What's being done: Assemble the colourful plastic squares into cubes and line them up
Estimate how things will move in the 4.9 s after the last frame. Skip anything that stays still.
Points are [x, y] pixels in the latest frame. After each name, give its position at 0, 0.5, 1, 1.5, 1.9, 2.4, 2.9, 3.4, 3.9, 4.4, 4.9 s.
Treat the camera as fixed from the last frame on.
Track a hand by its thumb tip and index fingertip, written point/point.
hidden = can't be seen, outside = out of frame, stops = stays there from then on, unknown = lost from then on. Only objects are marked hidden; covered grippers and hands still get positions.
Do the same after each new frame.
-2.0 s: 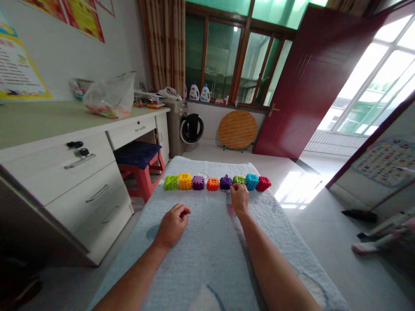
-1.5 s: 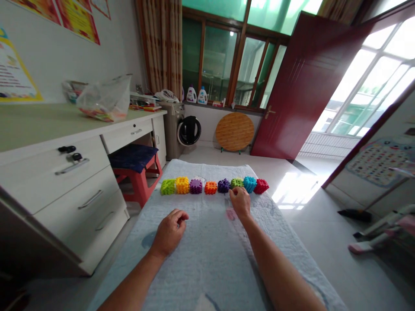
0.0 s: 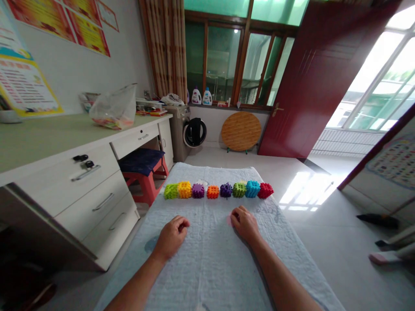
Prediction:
lime green plastic squares: [171, 191] [171, 191] [173, 192] [172, 198] [172, 205] [184, 220] stops
yellow plastic squares: [185, 189] [185, 189] [185, 189] [182, 196] [193, 226] [199, 231] [201, 237] [197, 250] stops
purple plastic squares: [198, 190] [198, 190] [197, 191] [198, 199] [200, 208] [213, 216] [218, 227] [218, 231] [225, 234] [231, 236] [231, 236]
left hand: [184, 229]/[189, 229] [180, 215]/[180, 205] [181, 191]/[177, 181] [180, 203]/[184, 189] [183, 235]/[198, 215] [193, 211]/[188, 195] [212, 219]/[215, 202] [208, 235]/[214, 207] [217, 223]/[215, 210] [215, 198]/[216, 183] [217, 207]/[219, 192]
right hand: [234, 215]/[232, 218] [226, 209]/[230, 216] [197, 184]/[194, 181] [188, 206]/[187, 194] [210, 230]/[196, 214] [223, 224]/[221, 210] [231, 226]/[225, 223] [220, 233]/[216, 212] [234, 213]/[230, 213] stops

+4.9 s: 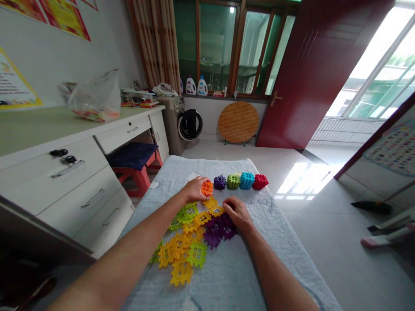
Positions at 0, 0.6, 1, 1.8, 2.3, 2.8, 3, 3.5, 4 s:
yellow plastic squares: [182, 245] [182, 245] [189, 258] [194, 262] stops
orange plastic squares: [206, 187] [196, 215] [195, 218] [198, 237] stops
dark violet plastic squares: [220, 182] [220, 182] [220, 182] [220, 182] [221, 181] [217, 183] [212, 195] [191, 211] [192, 215]
left hand: [209, 200]/[211, 185] [190, 220]/[193, 212] [186, 281]/[192, 225] [197, 202]/[200, 194] [220, 189]/[222, 171] [217, 194]/[221, 176] [214, 210]/[219, 183] [196, 210]/[197, 197] [193, 231]/[196, 207]
right hand: [224, 205]/[223, 207] [224, 206]/[223, 208] [223, 207]/[222, 209] [223, 207]/[221, 203] [225, 203]/[224, 205] [228, 201]/[226, 203] [227, 202]/[225, 203] [214, 219]/[214, 203] [220, 222]/[213, 213]

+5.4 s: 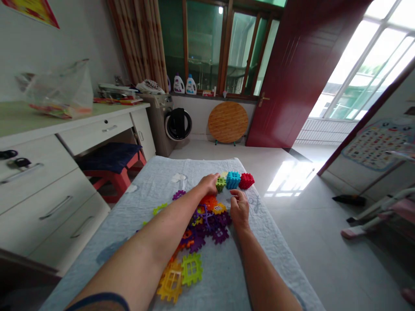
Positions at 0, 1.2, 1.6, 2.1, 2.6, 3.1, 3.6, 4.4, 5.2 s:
green plastic squares: [220, 183] [175, 225] [177, 225] [181, 233] [181, 233] [181, 233] [181, 233] [181, 233] hidden
light blue plastic squares: [233, 180] [233, 180] [233, 180] [228, 181] [221, 186] [215, 192] [210, 190] [186, 217] [161, 220]
left hand: [216, 194]/[220, 180] [163, 247]/[160, 212] [161, 240]/[167, 222] [164, 248]/[167, 220] [164, 247]/[167, 221] [164, 247]/[167, 222] [164, 246]/[167, 221] [164, 242]/[164, 216] [156, 234]/[157, 213]
right hand: [234, 199]/[230, 193] [190, 234]/[184, 216] [201, 211]/[197, 207] [221, 176]/[222, 168] [214, 182]/[215, 182] [209, 186]/[220, 182] [204, 192]/[213, 186] [196, 222]/[190, 212] [156, 236]/[151, 220]

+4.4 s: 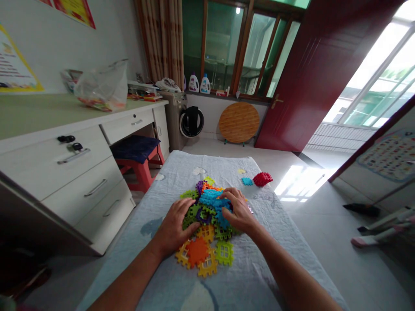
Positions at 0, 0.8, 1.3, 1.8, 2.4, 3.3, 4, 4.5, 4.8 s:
light blue plastic squares: [215, 203] [199, 202] [209, 199] [209, 199] [209, 199] hidden hidden hidden hidden
red plastic squares: [263, 179] [263, 179] [263, 179] [258, 179] [224, 191] [198, 204] [203, 212] [207, 215] [208, 206]
left hand: [198, 222]/[196, 201] [193, 214]/[191, 197] [189, 209]/[187, 197] [190, 211]/[189, 199] [197, 229]/[197, 207] [179, 208]/[183, 198] [190, 215]/[188, 193] [191, 233]/[183, 203] [201, 240]/[199, 203]
right hand: [224, 208]/[219, 199] [195, 214]/[190, 201] [272, 171]/[275, 171] [252, 179]/[257, 176] [220, 199]/[219, 187] [218, 211]/[211, 201] [220, 217]/[214, 216] [230, 206]/[237, 187] [220, 219]/[227, 189]

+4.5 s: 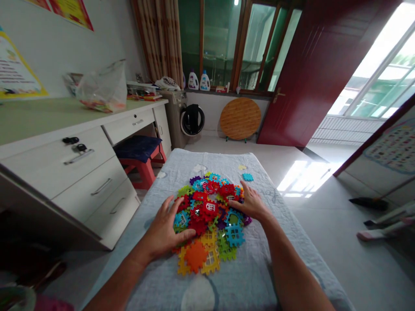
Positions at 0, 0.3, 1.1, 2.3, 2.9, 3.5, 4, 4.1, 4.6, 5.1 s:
red plastic squares: [206, 210] [208, 201] [224, 183] [212, 180] [211, 211] [209, 203] [205, 196] [203, 196] [213, 196] hidden
pile of multicoloured plastic squares: [209, 221] [209, 221] [213, 220] [210, 220] [210, 220] [209, 203] [206, 206] [206, 207] [210, 214] [212, 213]
left hand: [191, 227]/[183, 199] [202, 233]/[199, 198] [205, 193]/[204, 184] [212, 186]/[211, 170] [202, 255]/[204, 209] [210, 237]/[204, 214] [189, 239]/[179, 205] [190, 241]/[181, 205] [200, 209]/[191, 192] [206, 200]/[204, 182]
right hand: [230, 201]/[237, 183] [219, 214]/[226, 185] [227, 190]/[228, 185] [214, 181]/[213, 170] [232, 235]/[231, 195] [227, 224]/[229, 195] [208, 209]/[213, 177] [208, 209]/[210, 178] [217, 202]/[209, 191] [235, 196]/[239, 184]

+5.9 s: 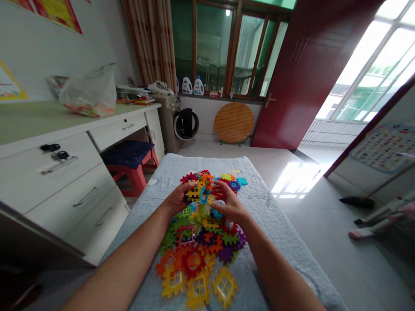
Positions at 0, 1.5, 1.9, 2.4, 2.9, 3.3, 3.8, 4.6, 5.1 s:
pile of multicoloured plastic squares: [204, 229] [209, 222] [204, 227] [202, 228] [202, 226] [203, 222] [199, 221] [203, 217] [203, 216]
left hand: [198, 183]/[204, 182] [224, 168]/[224, 173] [213, 190]/[214, 184] [185, 267]/[181, 218] outside/[201, 248] [186, 265]/[193, 235] [176, 252]/[180, 235] [192, 262]/[182, 215] [185, 238]/[184, 202]
right hand: [210, 206]/[213, 185] [216, 178]/[217, 173] [223, 186]/[221, 183] [198, 201]/[207, 190] [206, 200]/[201, 196] [200, 197]/[201, 196] [202, 197]/[200, 199] [215, 245]/[216, 199] [215, 227]/[214, 202]

